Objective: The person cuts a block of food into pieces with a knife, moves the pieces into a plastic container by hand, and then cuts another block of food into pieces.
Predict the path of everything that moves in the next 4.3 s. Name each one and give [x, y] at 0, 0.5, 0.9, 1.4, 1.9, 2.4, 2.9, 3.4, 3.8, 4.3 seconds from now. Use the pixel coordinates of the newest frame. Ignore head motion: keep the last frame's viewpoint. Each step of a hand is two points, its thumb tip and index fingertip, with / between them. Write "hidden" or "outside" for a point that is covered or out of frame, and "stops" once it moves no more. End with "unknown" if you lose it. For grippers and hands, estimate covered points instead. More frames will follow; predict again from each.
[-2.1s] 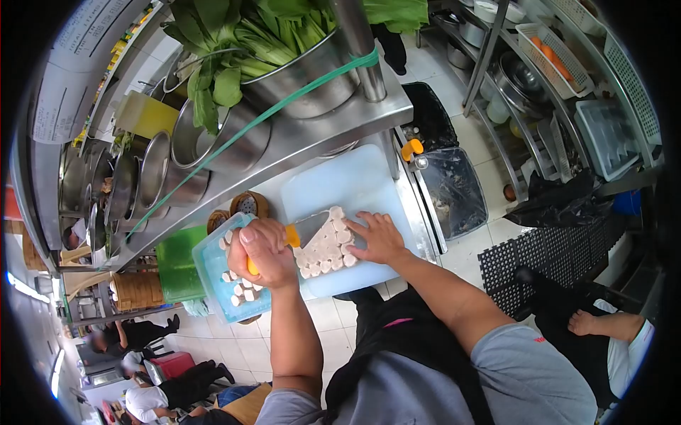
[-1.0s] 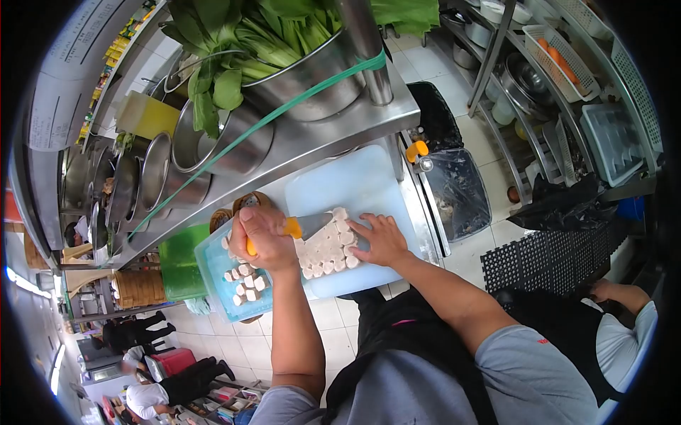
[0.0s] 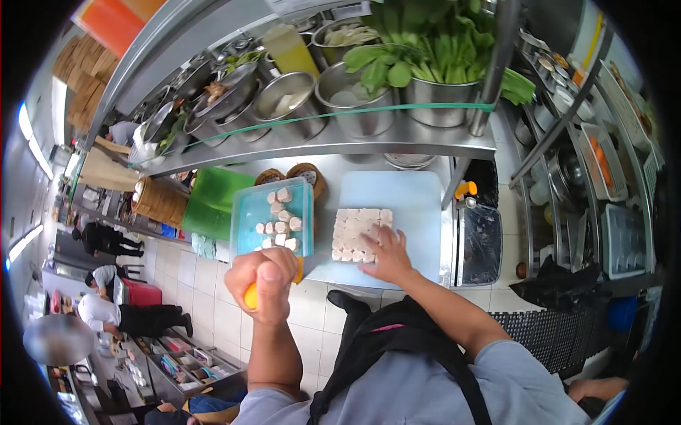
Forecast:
knife with orange handle: [300, 269] [297, 269] [317, 239] [324, 244] [316, 274] [328, 298] [379, 263] [383, 260] [379, 252] [390, 261]
pale pink block of food: [360, 234] [371, 208] [373, 209] [374, 209] [368, 207] stops
strip of pale food pieces: hidden hidden hidden hidden [426, 231] [393, 257] [389, 256] [390, 257] [401, 259] [394, 257]
left hand: [271, 266]/[277, 284] [269, 266]/[279, 283] [299, 228]/[305, 245] [303, 237]/[308, 251] [288, 292]/[292, 287] [320, 323]/[325, 316] [373, 287]/[366, 284] [377, 286]/[371, 282] [375, 275]/[369, 273] [382, 288]/[375, 282]
right hand: [368, 262]/[370, 231] [385, 216]/[396, 190] [392, 204]/[397, 202] [390, 207]/[406, 200] [425, 224]/[420, 219] [405, 264]/[398, 248] [396, 265]/[394, 255] [396, 265]/[392, 255] [407, 264]/[405, 251] [406, 266]/[402, 255]

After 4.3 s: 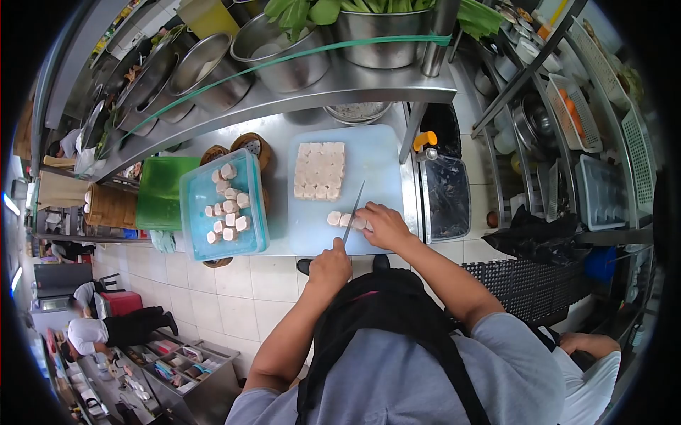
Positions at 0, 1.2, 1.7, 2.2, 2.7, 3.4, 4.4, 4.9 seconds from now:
knife with orange handle: [349, 225] [361, 221] [362, 215] [370, 222] [369, 223] [314, 212] [260, 268] [189, 273]
strip of pale food pieces: [353, 221] [362, 217] [363, 217] [365, 217] [363, 218] [346, 209] hidden hidden
handful of pale food cubes: hidden hidden hidden hidden hidden hidden [372, 214] [185, 195]
handful of pale food cubes: hidden hidden hidden hidden hidden [333, 210] [333, 210] [315, 205]
left hand: [345, 256]/[336, 251] [356, 248]/[349, 243] [355, 240]/[350, 234] [362, 252]/[356, 246] [360, 252]/[355, 246] [316, 241]/[308, 238] [255, 293]/[252, 290] [195, 289]/[198, 292]
right hand: [367, 229]/[362, 217] [376, 229]/[373, 214] [377, 228]/[374, 211] [383, 231]/[381, 218] [382, 231]/[378, 218] [351, 227]/[355, 197] [360, 217]/[371, 202] [187, 202]/[187, 186]

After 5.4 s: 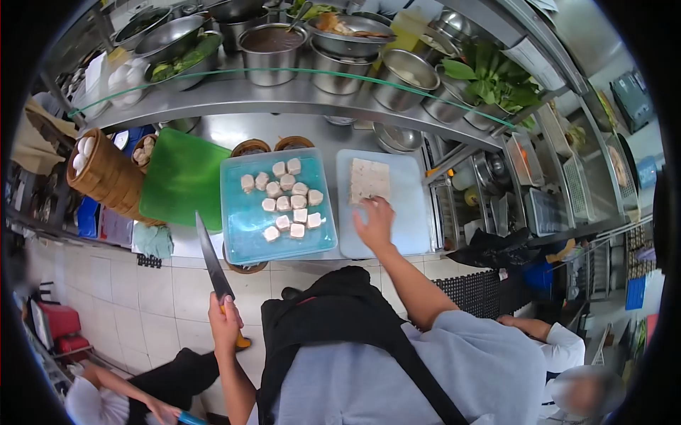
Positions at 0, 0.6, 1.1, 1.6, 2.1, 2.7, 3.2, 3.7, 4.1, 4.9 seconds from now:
knife with orange handle: [218, 279] [227, 261] [198, 274] [210, 271] [280, 235] [345, 179] [347, 177] [356, 183] [374, 188] [373, 189]
pale pink block of food: [370, 181] [370, 181] [370, 181] [367, 183] [359, 184] [359, 182] [379, 184] [382, 192] [387, 191] [386, 186]
handful of pale food cubes: [370, 202] [379, 227] [245, 219] stops
left hand: [231, 296]/[230, 301] [235, 278]/[235, 281] [213, 289]/[213, 293] [221, 291]/[220, 294] [286, 256]/[280, 253] [350, 207]/[343, 185] [353, 197]/[346, 180] [363, 201]/[355, 185] [381, 212]/[372, 208] [393, 201]/[386, 207]
right hand: [353, 215]/[359, 200] [370, 231]/[379, 221] [255, 224]/[261, 206] [371, 187]/[389, 200] [360, 187]/[377, 197] [370, 196]/[375, 199] [387, 198]/[394, 198] [392, 204]/[396, 206] [401, 206]/[396, 211] [393, 201]/[387, 210]

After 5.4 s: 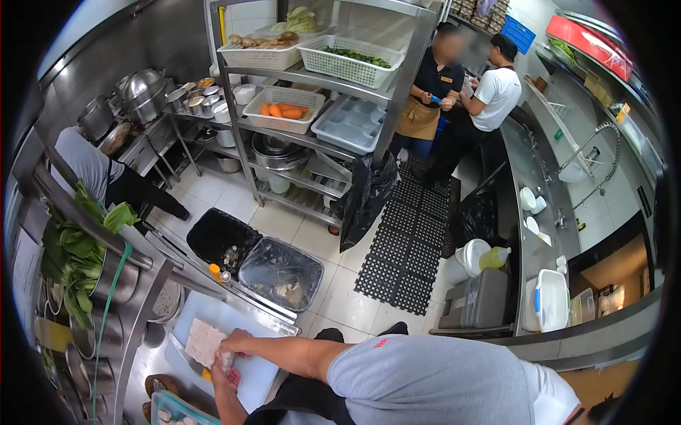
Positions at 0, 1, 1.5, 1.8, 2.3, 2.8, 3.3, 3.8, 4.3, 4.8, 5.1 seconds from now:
knife with orange handle: [198, 368] [198, 371] [204, 375] [204, 397] [211, 408] [197, 403] [205, 399] [205, 400] [202, 389] [197, 379] [211, 388]
pale pink block of food: [206, 343] [215, 340] [220, 344] [219, 345] [218, 351] [217, 359] stops
left hand: [215, 351]/[227, 361] [241, 395]/[219, 388] [245, 392]/[236, 389] [208, 416]/[203, 411] [177, 400]/[174, 398] outside [174, 411]/[190, 411] [174, 410]/[191, 411] [175, 386]/[192, 391] [177, 367]/[193, 374] [199, 392]/[213, 395]
right hand: [221, 351]/[234, 352] [227, 336]/[227, 326] [234, 346]/[228, 317] [249, 362]/[220, 326] [249, 359]/[211, 334] [250, 364]/[214, 338] stops

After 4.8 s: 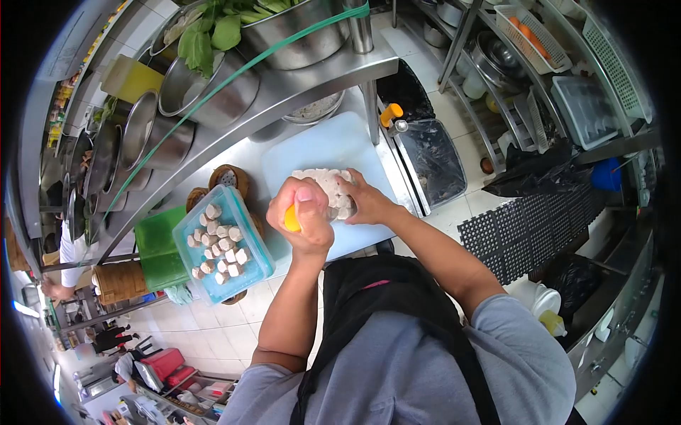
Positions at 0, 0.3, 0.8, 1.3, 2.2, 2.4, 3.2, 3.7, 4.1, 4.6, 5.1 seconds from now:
knife with orange handle: [314, 216] [325, 237] [316, 220] [317, 215] [327, 200] [326, 195] [322, 191] [317, 190] [313, 180] [314, 186] [318, 179]
left hand: [307, 188]/[315, 206] [310, 236]/[316, 245] [275, 222]/[288, 233] [278, 215]/[291, 226] [312, 180]/[317, 198] [323, 173]/[325, 190] [282, 174]/[292, 192] [275, 168]/[287, 189] [278, 155]/[287, 169] [281, 174]/[294, 193] [281, 161]/[291, 178]

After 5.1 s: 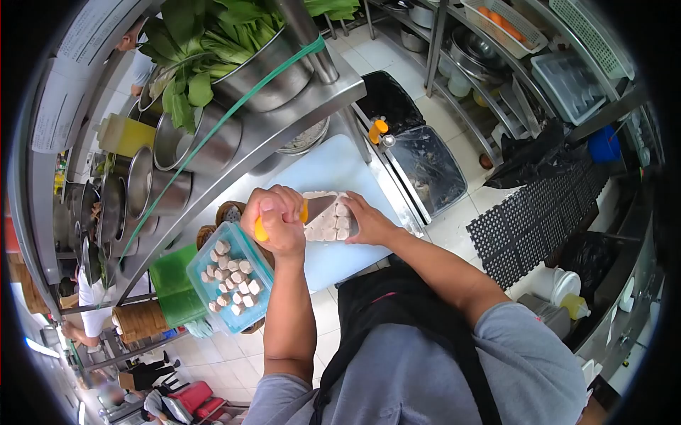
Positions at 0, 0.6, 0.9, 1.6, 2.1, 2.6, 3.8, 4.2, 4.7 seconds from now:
knife with orange handle: [306, 210] [303, 210] [303, 241] [329, 260] [327, 252] [325, 252] [341, 237] [341, 237] [345, 234]
pale pink block of food: [325, 217] [324, 217] [314, 218] [296, 221] stops
short strip of pale food pieces: hidden hidden [342, 216] [342, 215] [340, 212] [345, 233] stops
left hand: [269, 199]/[282, 213] [267, 199]/[279, 210] [270, 260]/[277, 258] [337, 290]/[322, 271] [330, 280]/[320, 266] [327, 273]/[321, 270] [347, 259]/[341, 251] [342, 266]/[336, 259] [349, 263]/[344, 258]
right hand: [350, 242]/[345, 199] [350, 243]/[345, 200] [346, 231]/[345, 193] [348, 217]/[348, 191] [339, 224]/[347, 191] [359, 235]/[346, 226] [357, 235]/[346, 222] [363, 234]/[354, 222] [360, 236]/[351, 226]

